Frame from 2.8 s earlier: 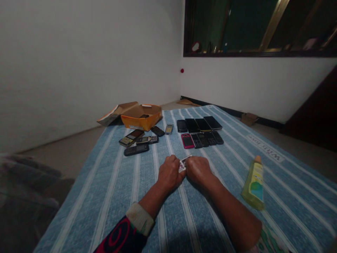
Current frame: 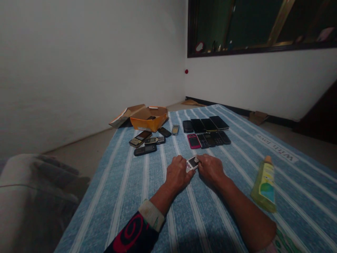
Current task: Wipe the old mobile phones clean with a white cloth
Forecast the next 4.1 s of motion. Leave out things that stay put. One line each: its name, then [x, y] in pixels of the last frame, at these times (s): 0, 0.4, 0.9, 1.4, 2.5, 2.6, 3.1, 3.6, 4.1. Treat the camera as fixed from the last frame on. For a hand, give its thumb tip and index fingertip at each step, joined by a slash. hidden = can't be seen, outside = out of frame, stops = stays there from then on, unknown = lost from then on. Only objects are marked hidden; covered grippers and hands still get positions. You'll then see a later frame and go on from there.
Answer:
white cloth: [197, 160] [194, 162] [195, 161] [196, 160] [194, 162] [194, 163] [194, 163] [190, 166] [194, 163]
right hand: [201, 162]/[198, 162] [199, 163]/[197, 164] [199, 164]/[197, 165] [200, 161]/[198, 162] [195, 167]/[194, 168] [198, 165]/[196, 166] [198, 165]/[196, 167] [196, 167]/[193, 168] [198, 163]/[195, 165]

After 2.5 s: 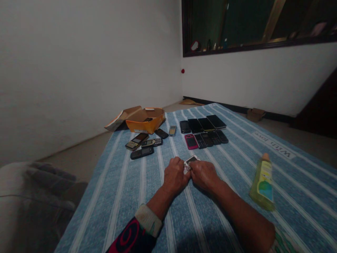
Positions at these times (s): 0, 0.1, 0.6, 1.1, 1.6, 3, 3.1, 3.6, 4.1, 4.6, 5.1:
white keypad phone: [189, 163] [188, 164] [188, 165] [188, 164] [190, 160] [192, 160] [191, 159] [188, 154] [188, 152] [191, 151] [193, 150]
white cloth: [192, 164] [192, 164] [192, 164] [188, 167] [192, 164] [200, 152] [201, 152] [197, 157] [191, 164] [192, 166] [194, 165]
left hand: [189, 170]/[186, 170] [189, 170]/[186, 170] [190, 170]/[186, 169] [190, 170]/[185, 169] [193, 166]/[186, 166] [195, 165]/[187, 165] [194, 164]/[187, 165] [190, 158]/[188, 163] [190, 158]/[189, 161] [192, 158]/[193, 161] [193, 158]/[194, 166]
right hand: [193, 168]/[192, 170] [196, 167]/[194, 168] [196, 166]/[194, 168] [194, 168]/[192, 170] [196, 164]/[193, 167] [201, 153]/[197, 154] [200, 151]/[197, 152] [197, 145]/[195, 146] [193, 150]/[190, 153] [192, 149]/[189, 151] [193, 148]/[191, 150]

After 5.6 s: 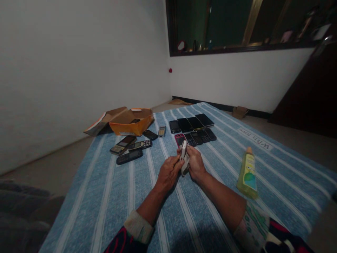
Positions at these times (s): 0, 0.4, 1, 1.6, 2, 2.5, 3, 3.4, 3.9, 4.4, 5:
white keypad phone: [183, 151] [179, 154] [169, 162] [161, 173] [164, 170] [161, 172] [168, 169] [168, 168] [169, 165] [170, 163] [168, 171]
white cloth: [185, 164] [184, 162] [177, 164] [166, 167] [168, 163] [172, 164] [176, 165] [177, 166] [179, 167] [182, 169] [175, 163]
left hand: [182, 161]/[185, 162] [179, 164]/[181, 167] [171, 169]/[171, 158] [161, 178]/[161, 181] [162, 175]/[160, 180] [162, 175]/[159, 179] [162, 175]/[160, 180] [161, 174]/[160, 181] [165, 170]/[166, 174] [161, 170]/[162, 166] [157, 178]/[161, 164]
right hand: [186, 147]/[182, 149] [185, 147]/[183, 153] [177, 155]/[174, 160] [167, 167]/[166, 170] [170, 163]/[169, 167] [164, 169]/[164, 173] [176, 156]/[175, 162] [178, 155]/[178, 162] [179, 151]/[176, 156] [180, 151]/[178, 157] [176, 161]/[178, 167]

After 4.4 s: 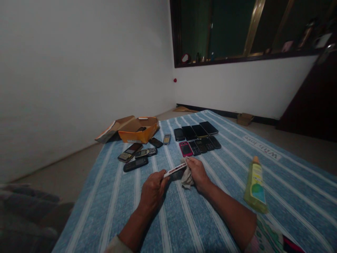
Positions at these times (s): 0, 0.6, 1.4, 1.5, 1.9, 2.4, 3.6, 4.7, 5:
white keypad phone: [175, 171] [174, 180] [174, 179] [174, 179] [177, 181] [171, 184] [171, 184] [176, 184] [177, 181]
white cloth: [187, 177] [181, 171] [188, 175] [191, 174] [183, 170] [176, 175] [177, 177] [191, 171] [191, 173]
left hand: [167, 178]/[167, 173] [163, 186]/[166, 171] [176, 186]/[170, 172] [175, 186]/[169, 173] [179, 188]/[172, 178] [173, 190]/[172, 182] [173, 192]/[171, 172] [170, 192]/[171, 183] [170, 190]/[171, 182]
right hand: [185, 159]/[183, 164] [181, 169]/[183, 175] [184, 160]/[183, 165] [188, 157]/[187, 160] [185, 161]/[182, 162] [176, 186]/[173, 174] [182, 184]/[174, 176] [198, 172]/[189, 168] [187, 179]/[186, 169]

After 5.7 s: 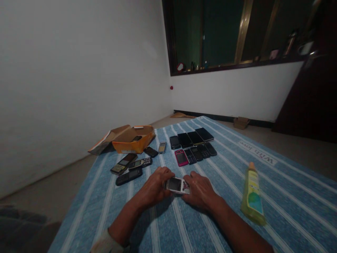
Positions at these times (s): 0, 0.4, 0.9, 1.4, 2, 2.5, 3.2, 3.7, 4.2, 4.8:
white keypad phone: [178, 186] [191, 165] [218, 147] [215, 146] [214, 145] [216, 149] stops
white cloth: hidden hidden hidden hidden hidden hidden [184, 199] [183, 192] [183, 192] [190, 179]
black keypad phone: [129, 176] [129, 176] [129, 176] [129, 176] [129, 176] [129, 176] [129, 176] [129, 176] [131, 180] [175, 189]
left hand: [172, 190]/[176, 182] [173, 184]/[174, 167] [171, 189]/[172, 184] [171, 189]/[173, 185] [170, 189]/[172, 185] [171, 190]/[172, 187] [172, 192]/[173, 191] [150, 183]/[153, 178] [126, 189]/[129, 177] [172, 201]/[170, 183]
right hand: [185, 193]/[185, 185] [195, 173]/[200, 169] [220, 153]/[225, 156] [217, 152]/[221, 151] [217, 150]/[221, 151] unknown

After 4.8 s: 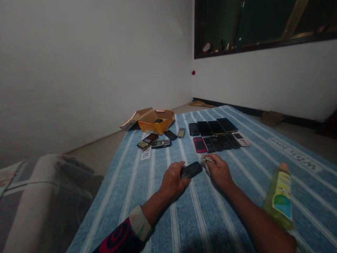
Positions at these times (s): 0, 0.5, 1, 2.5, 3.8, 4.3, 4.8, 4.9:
white cloth: [206, 164] [193, 174] [188, 178] [207, 186] [199, 185] [200, 181] stops
black keypad phone: [191, 170] [189, 178] [194, 174] stops
left hand: [187, 179]/[186, 164] [188, 189]/[186, 166] [187, 187]/[186, 165] [205, 191]/[203, 172] [197, 189]/[195, 184] [204, 188]/[200, 174] [206, 190]/[205, 177] [205, 188]/[205, 179]
right hand: [207, 161]/[202, 160] [197, 177]/[189, 172] [198, 193]/[186, 180] [205, 178]/[205, 172] [202, 188]/[203, 172] [203, 189]/[204, 174] [204, 186]/[204, 176] [205, 186]/[204, 176]

